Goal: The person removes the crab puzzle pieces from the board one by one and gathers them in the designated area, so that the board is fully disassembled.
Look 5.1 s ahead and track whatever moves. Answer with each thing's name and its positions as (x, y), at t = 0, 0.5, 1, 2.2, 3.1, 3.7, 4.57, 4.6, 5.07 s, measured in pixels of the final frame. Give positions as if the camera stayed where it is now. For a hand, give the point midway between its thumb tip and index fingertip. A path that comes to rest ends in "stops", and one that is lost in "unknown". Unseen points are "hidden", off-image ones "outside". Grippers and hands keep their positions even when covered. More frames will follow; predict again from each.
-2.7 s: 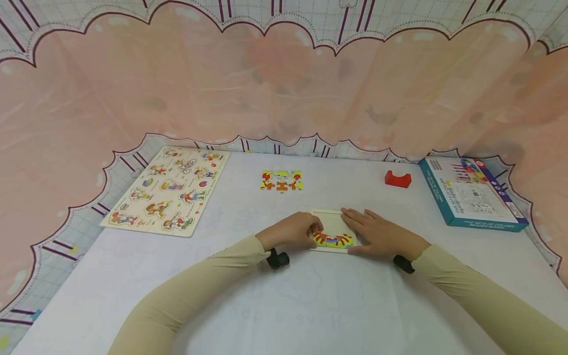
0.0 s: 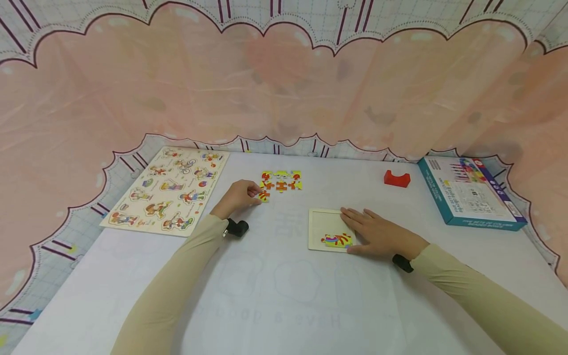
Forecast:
left hand: (255, 198) (255, 198) (273, 197) (319, 240) (320, 241) stops

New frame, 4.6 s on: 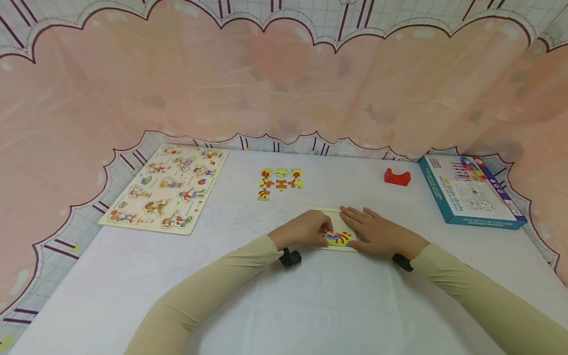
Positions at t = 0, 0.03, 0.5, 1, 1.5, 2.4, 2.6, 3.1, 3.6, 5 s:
yellow and purple crab puzzle edge piece: (332, 239) (332, 239) (333, 237) (313, 206) (283, 190) (280, 196) (279, 196) (279, 195) (280, 196) hidden
left hand: (323, 239) (323, 239) (324, 238) (305, 208) (275, 192) (271, 197) (271, 197) (271, 197) (271, 196) (292, 201)

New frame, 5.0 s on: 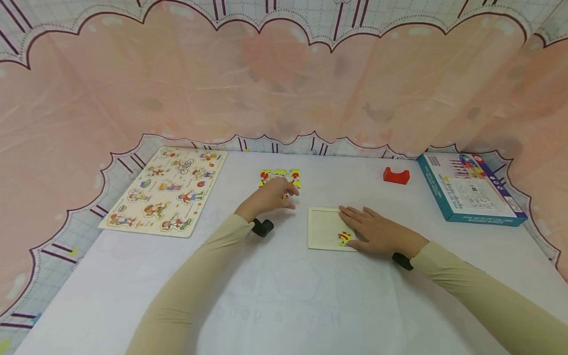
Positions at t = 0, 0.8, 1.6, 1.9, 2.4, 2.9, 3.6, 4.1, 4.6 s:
yellow crab puzzle corner piece: (344, 239) (344, 239) (346, 239) (346, 238) (346, 237) (334, 232) (300, 193) stops
left hand: (290, 202) (332, 237) (335, 238) (336, 238) (336, 238) (326, 231) (292, 196) (288, 196) (287, 197)

